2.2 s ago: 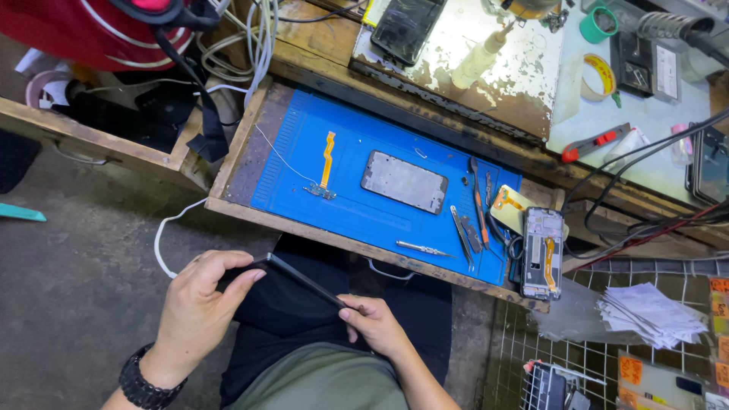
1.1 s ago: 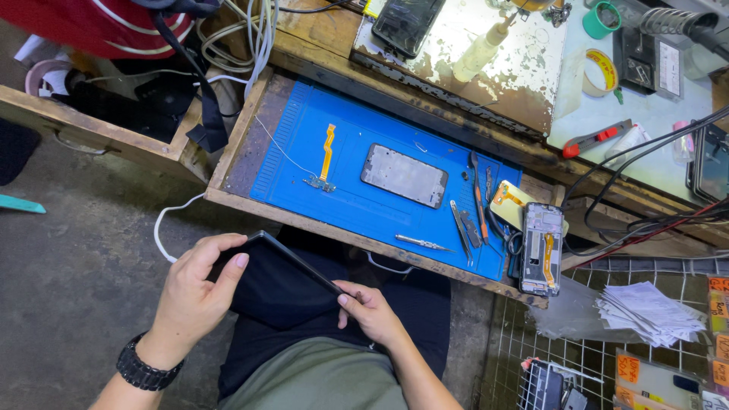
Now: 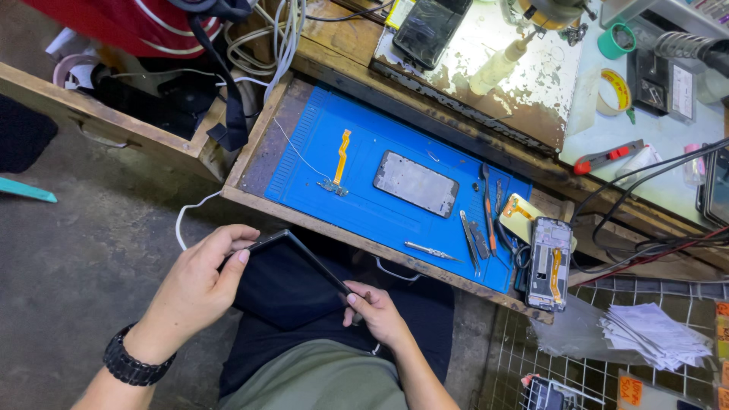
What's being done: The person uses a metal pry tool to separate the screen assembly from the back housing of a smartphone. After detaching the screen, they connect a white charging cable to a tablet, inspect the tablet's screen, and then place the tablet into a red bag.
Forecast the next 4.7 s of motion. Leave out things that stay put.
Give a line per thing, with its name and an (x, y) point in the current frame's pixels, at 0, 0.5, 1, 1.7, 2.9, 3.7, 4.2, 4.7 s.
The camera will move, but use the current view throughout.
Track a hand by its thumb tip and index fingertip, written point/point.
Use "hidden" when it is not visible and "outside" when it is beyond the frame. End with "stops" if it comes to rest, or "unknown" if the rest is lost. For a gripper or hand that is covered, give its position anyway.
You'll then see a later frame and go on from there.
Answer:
black tablet: (287, 280) (287, 280) (286, 279) (296, 283) (289, 295) (266, 306) (264, 299) (268, 286)
white charging cable: (180, 221) (180, 221) (180, 221) (180, 221) (237, 223) (252, 236) (259, 232) (274, 224)
left hand: (246, 254)/(253, 232) (253, 261)/(258, 239) (258, 262)/(263, 237) (263, 273)/(271, 251) (247, 259)/(249, 255) (264, 282)/(268, 272) (263, 280)/(266, 272) (266, 287)/(270, 276)
right hand: (350, 296)/(338, 285) (350, 297)/(339, 286) (349, 297)/(339, 285) (326, 305)/(319, 279) (334, 295)/(330, 291) (259, 278)/(265, 271) (267, 265)/(272, 268) (281, 258)/(277, 256)

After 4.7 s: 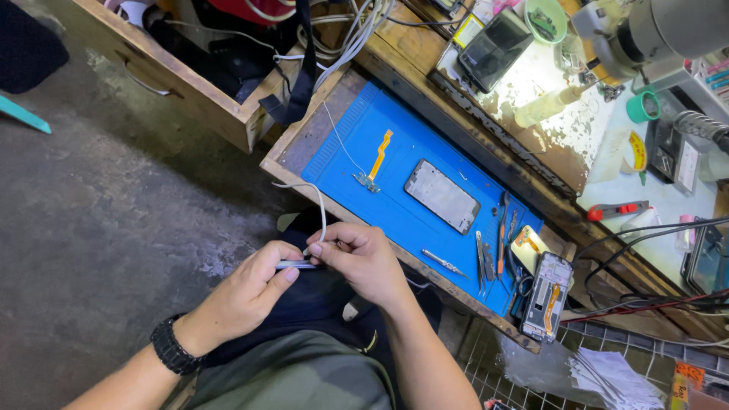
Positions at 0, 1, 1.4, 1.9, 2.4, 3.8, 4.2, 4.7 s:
black tablet: (294, 271) (293, 270) (290, 271) (289, 271) (301, 269) (89, 71) (89, 27) (144, 24)
white charging cable: (322, 212) (322, 216) (314, 219) (311, 220) (283, 211) (139, 148) (171, 143) (44, 100)
left hand: (293, 272)/(296, 261) (296, 272)/(298, 261) (295, 271)/(297, 258) (294, 269)/(297, 259) (273, 258)/(277, 254) outside outside/(11, 47) (84, 35)/(83, 36)
right hand: (316, 246)/(310, 244) (314, 256)/(312, 256) (306, 262)/(315, 265) (302, 265)/(306, 259) (355, 254)/(353, 239) (367, 248)/(358, 235) stops

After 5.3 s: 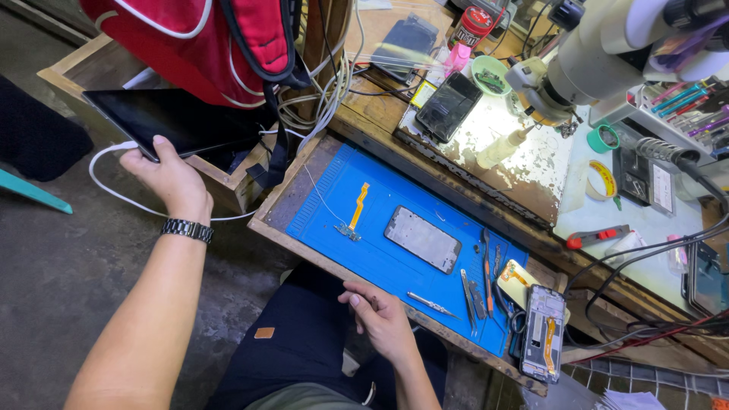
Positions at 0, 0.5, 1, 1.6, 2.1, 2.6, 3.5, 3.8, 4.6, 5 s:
black tablet: (177, 121) (184, 120) (192, 133) stops
white charging cable: (108, 188) (162, 218) stops
bundle of white cables: hidden hidden hidden hidden hidden (242, 249) (299, 287) (309, 292) (349, 317) (335, 336)
thin metal pry tool: hidden hidden hidden hidden hidden hidden (399, 352) (407, 355) (398, 352) (375, 349)
left hand: (158, 138)/(146, 139) (190, 163)/(165, 147) (277, 318)/(278, 309) (301, 229)/(304, 210) (312, 219)/(311, 211) (245, 238)/(248, 241) (257, 240)/(260, 240) (256, 244)/(258, 243) (322, 317)/(329, 293) (342, 349)/(347, 329)
right hand: (355, 296)/(345, 284) (357, 296)/(347, 286) (359, 297)/(348, 287) (342, 357)/(336, 349) (354, 350)/(351, 344) (349, 346)/(345, 340) (382, 355)/(357, 329) (396, 351)/(372, 330) (377, 355)/(358, 334) (354, 359)/(342, 342)

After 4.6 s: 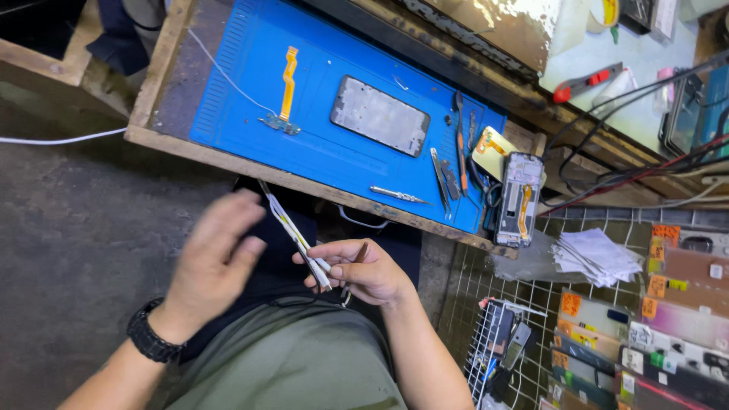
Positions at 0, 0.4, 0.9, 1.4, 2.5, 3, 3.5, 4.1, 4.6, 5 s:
white charging cable: (51, 141) (51, 141) (51, 141) (51, 141) outside outside outside outside (61, 159) (99, 165)
bundle of white cables: (294, 233) (280, 260) (220, 239) (197, 232) outside outside outside outside (10, 173) outside
thin metal pry tool: (358, 260) (332, 261) hidden hidden hidden hidden hidden hidden (19, 94) (23, 78)
left hand: (256, 244)/(257, 214) (288, 275)/(289, 253) (224, 254)/(224, 230) (202, 254)/(185, 217) outside outside outside outside outside outside
right hand: (334, 269)/(309, 248) (308, 277)/(293, 259) (244, 245)/(228, 238) (228, 228)/(219, 219) (107, 200)/(108, 200) (73, 123)/(52, 114) outside outside outside outside

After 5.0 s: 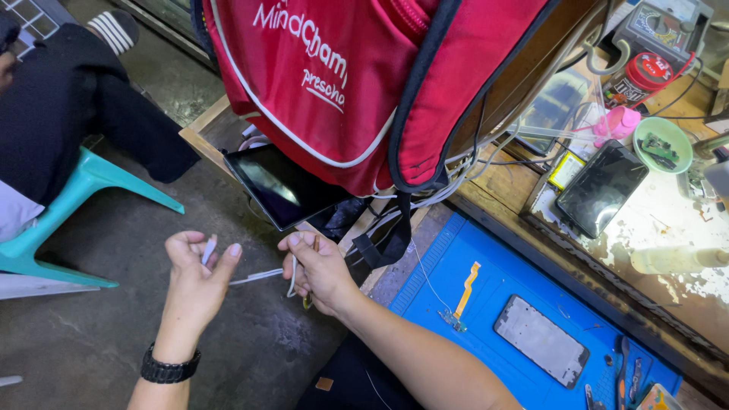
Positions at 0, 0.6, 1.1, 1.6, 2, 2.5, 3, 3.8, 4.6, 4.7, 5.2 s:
white charging cable: (293, 273) (289, 271) (289, 270) (289, 267) (291, 270) (324, 240) (325, 241) (324, 242) (325, 242) (327, 241) (342, 277)
bundle of white cables: (257, 276) (257, 273) (251, 266) (260, 262) (263, 261) (285, 262) (288, 261) (289, 262) (291, 261) (290, 266) (290, 266)
left hand: (226, 246)/(201, 241) (245, 227)/(242, 222) (247, 219)/(245, 216) (260, 215)/(258, 212) (265, 215)/(262, 212) (269, 219)/(266, 217) (274, 215)/(270, 213) (277, 211)/(273, 210) (287, 228)/(261, 197) (283, 237)/(255, 205) (265, 257)/(228, 228)
right hand: (294, 234)/(284, 247) (283, 239)/(279, 244) (290, 233)/(285, 238) (294, 228)/(276, 234) (285, 236)/(283, 244) (322, 210)/(319, 199) (320, 208)/(318, 196) (320, 208)/(317, 196) (324, 206)/(318, 199) (325, 207)/(321, 198) (325, 285)/(317, 274)

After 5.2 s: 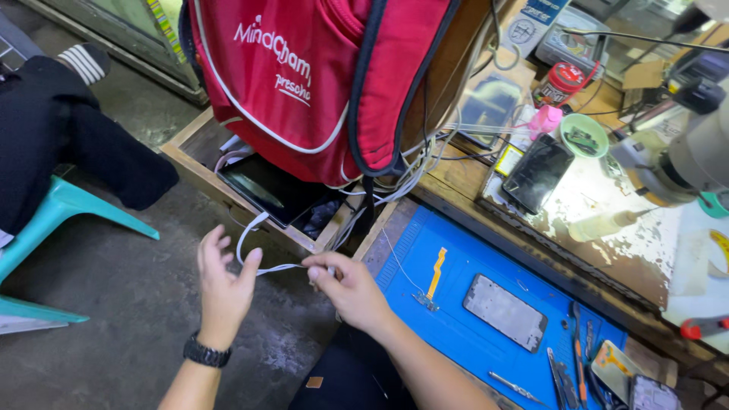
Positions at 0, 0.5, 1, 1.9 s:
white charging cable: (328, 269) (325, 321) (271, 306) (310, 342)
thin metal pry tool: hidden hidden (414, 371) (368, 372)
left hand: (257, 253)/(222, 226) (340, 332)/(341, 318) (274, 300)/(281, 290) (310, 349)/(309, 340)
right hand: (313, 273)/(305, 265) (319, 345)/(316, 301) (412, 348)/(400, 326) (373, 408)/(360, 392)

